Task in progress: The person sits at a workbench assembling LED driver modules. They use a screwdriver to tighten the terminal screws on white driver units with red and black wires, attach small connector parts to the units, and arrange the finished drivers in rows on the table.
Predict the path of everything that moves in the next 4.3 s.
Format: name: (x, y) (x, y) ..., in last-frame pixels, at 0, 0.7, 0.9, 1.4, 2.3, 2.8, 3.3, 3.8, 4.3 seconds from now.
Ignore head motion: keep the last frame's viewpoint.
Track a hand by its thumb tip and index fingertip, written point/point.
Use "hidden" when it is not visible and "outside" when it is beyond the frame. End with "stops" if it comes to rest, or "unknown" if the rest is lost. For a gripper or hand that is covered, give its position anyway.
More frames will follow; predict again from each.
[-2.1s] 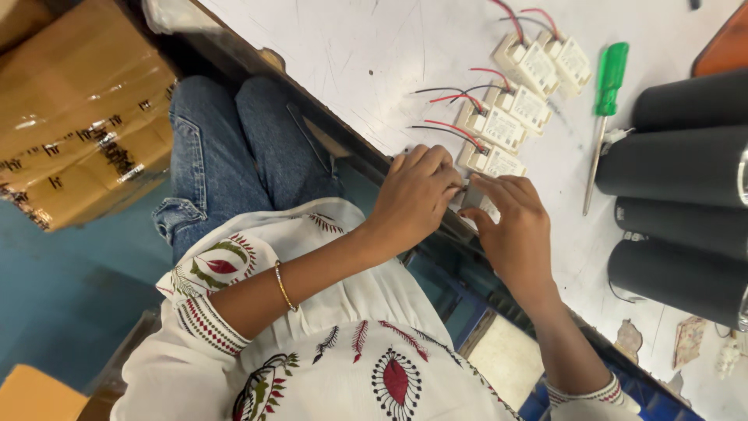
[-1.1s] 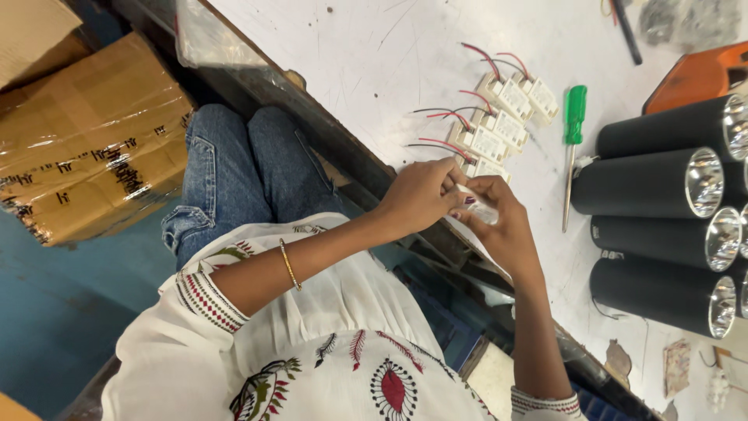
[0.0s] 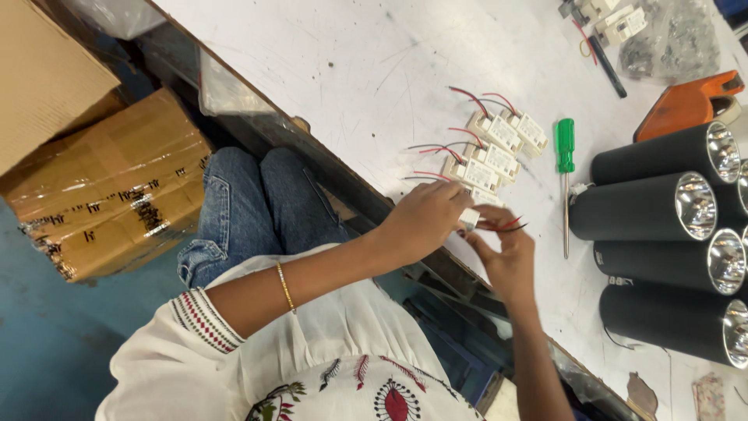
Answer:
white LED driver with red and black wires: (467, 218) (456, 226) (421, 124) (377, 78) (377, 66) stops
white LED driver with red and black wires: (480, 196) (480, 196) (480, 196) (480, 196) (480, 196) (475, 208) (467, 220) (461, 214) (483, 208)
gray plastic terminal cover: (466, 188) (443, 134) (435, 115) (371, 49) (375, 36) stops
gray plastic terminal cover: hidden hidden hidden (571, 3) (483, 165) (487, 201) (461, 210) (452, 210) (460, 204)
left hand: (459, 226)/(464, 211) (445, 230)/(453, 217) (418, 115)/(423, 110) (374, 65)/(365, 31) (476, 172)/(468, 174) (447, 204)/(452, 198) (437, 211)/(437, 209) (435, 210)/(439, 212) (466, 213)/(471, 186)
right hand: (466, 236)/(479, 215) (450, 241)/(460, 225) (540, 133)/(536, 134) (556, 13)/outside (469, 202)/(480, 163) (473, 220)/(485, 191) (454, 233)/(453, 199) (456, 232)/(459, 205) (471, 215)/(483, 191)

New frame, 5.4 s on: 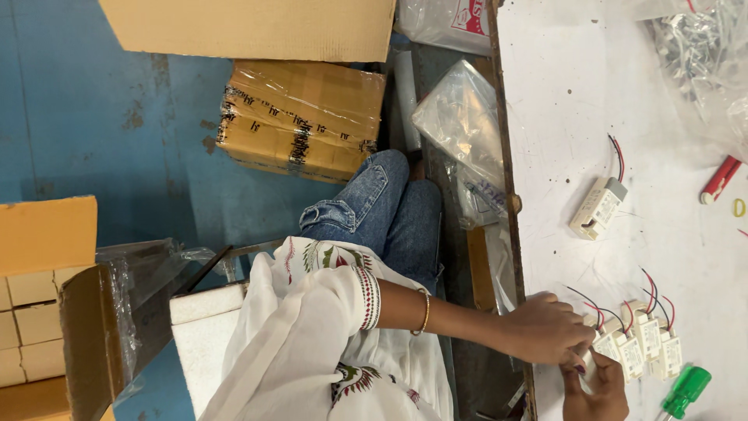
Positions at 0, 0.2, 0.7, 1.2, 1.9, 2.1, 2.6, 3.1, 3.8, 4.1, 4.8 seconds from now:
white LED driver with red and black wires: (598, 208) (598, 208) (604, 207) (582, 205) (594, 203) stops
white LED driver with red and black wires: (588, 361) (589, 367) (639, 281) (613, 213) stops
white LED driver with red and black wires: (604, 345) (604, 345) (604, 345) (604, 345) (604, 345) (604, 345) (594, 347) (581, 370) (580, 368) (576, 362) (568, 354)
gray plastic terminal cover: (616, 188) (616, 188) (617, 187) (595, 180) (606, 181) stops
gray plastic terminal cover: hidden hidden (665, 260) (629, 190) stops
gray plastic terminal cover: hidden hidden hidden hidden hidden hidden (647, 395) (590, 411) (568, 353) (561, 347) (553, 344)
left hand: (574, 364)/(577, 347) (578, 363)/(586, 340) (599, 256)/(613, 215) (566, 234)/(583, 197) (563, 230)/(582, 200) (558, 225)/(582, 200) (554, 335)/(597, 319) (549, 342)/(579, 334) (547, 330)/(555, 328) stops
right hand: (563, 362)/(586, 355) (565, 361)/(584, 355) (663, 266)/(643, 256) (706, 220)/(706, 209) (740, 281)/outside (741, 288)/(746, 294) (623, 382)/(655, 385) (568, 402)/(598, 397) (546, 356)/(578, 332) (539, 352)/(564, 333) (527, 348)/(556, 336)

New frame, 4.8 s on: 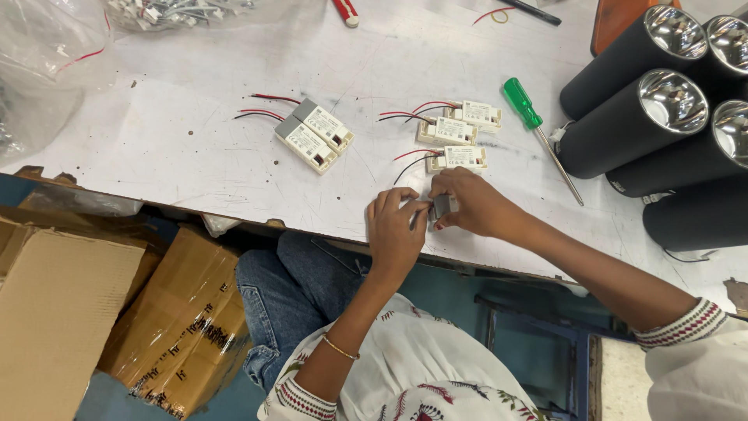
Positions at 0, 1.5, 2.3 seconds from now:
white LED driver with red and black wires: (446, 206) (398, 198) (352, 69)
gray plastic terminal cover: (442, 206) hidden (338, 62)
left hand: (426, 212)/(425, 206) (387, 206)/(377, 194) unknown
right hand: (438, 230)/(436, 200) (397, 218)/(398, 193) (332, 72)/(333, 52)

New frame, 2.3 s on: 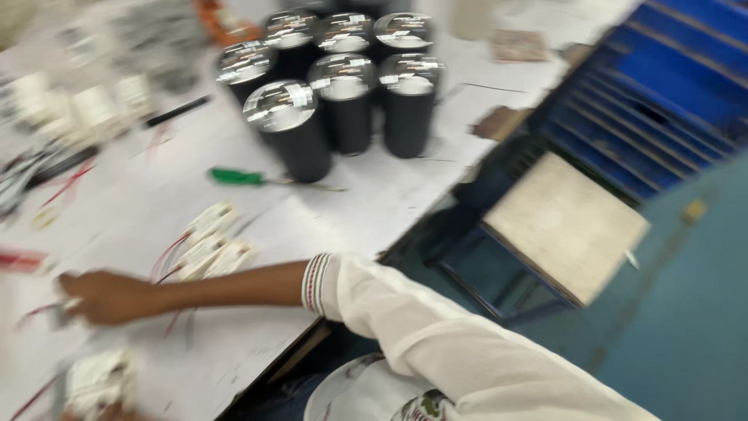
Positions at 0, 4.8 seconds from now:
white LED driver with red and black wires: (72, 306) (91, 343)
right hand: (60, 326)/(44, 312) (318, 259)/(302, 244)

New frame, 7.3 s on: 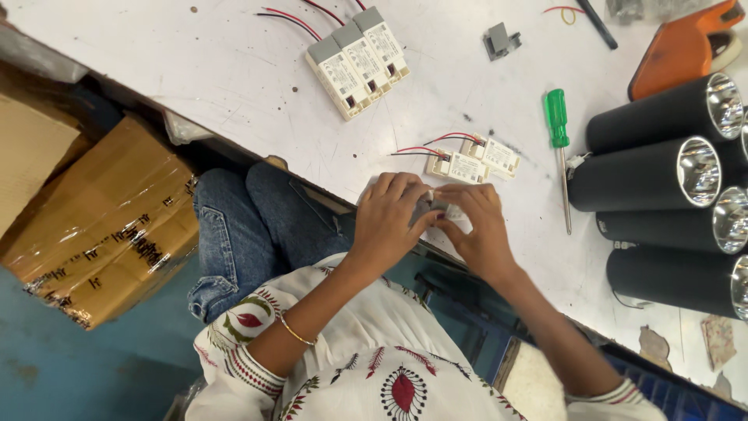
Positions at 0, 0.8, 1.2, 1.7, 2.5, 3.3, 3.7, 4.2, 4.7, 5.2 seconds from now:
white LED driver with red and black wires: (442, 208) (427, 208) (288, 90) stops
white LED driver with red and black wires: (458, 167) (458, 167) (458, 167) (462, 170) (454, 166) (445, 164) (436, 166) (430, 174) stops
gray plastic terminal cover: (425, 205) (401, 202) (258, 88) stops
gray plastic terminal cover: (498, 37) (498, 37) (498, 37) (499, 36) (441, 165) (439, 166) (436, 169) (429, 177) hidden hidden
left hand: (436, 215)/(428, 188) (417, 198)/(407, 190) (250, 66)/(244, 85) (436, 163)/(441, 149) (417, 166)/(419, 161) (416, 167)/(416, 161) (431, 180)/(421, 152) (420, 180)/(415, 162) (424, 178)/(416, 161) (422, 172)/(412, 157)
right hand: (436, 222)/(438, 194) (416, 224)/(422, 192) (504, 36)/(518, 16) (484, 36)/(491, 18) (443, 176)/(442, 143) (429, 177)/(440, 152) (424, 185)/(433, 156) (418, 183)/(430, 155) (416, 184)/(425, 161) (413, 184)/(419, 155)

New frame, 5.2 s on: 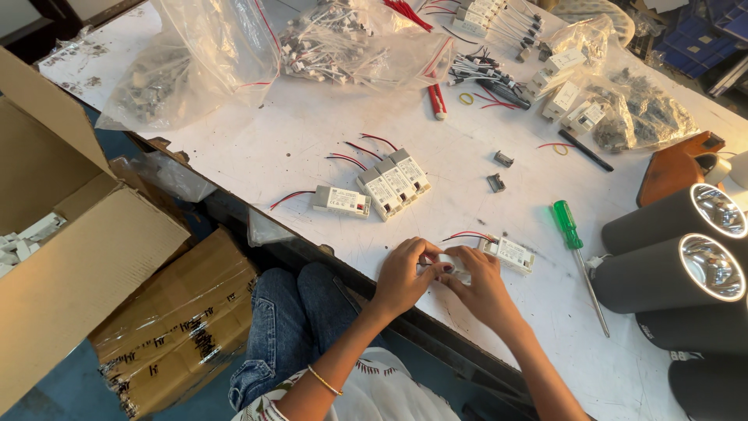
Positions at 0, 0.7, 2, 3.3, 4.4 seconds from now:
white LED driver with red and black wires: (452, 268) (376, 243) (366, 220) stops
white LED driver with red and black wires: (507, 253) (507, 253) (474, 248) (465, 235) (466, 235)
gray plastic terminal cover: hidden (357, 231) (345, 217) stops
left hand: (446, 266)/(436, 254) (351, 218)/(346, 213) (455, 260)/(455, 237) (447, 260)/(442, 237) (444, 260)/(440, 237)
right hand: (439, 278)/(443, 253) (393, 269)/(397, 244) (481, 191)/(472, 196) (498, 86)/(470, 63) (493, 88)/(462, 67)

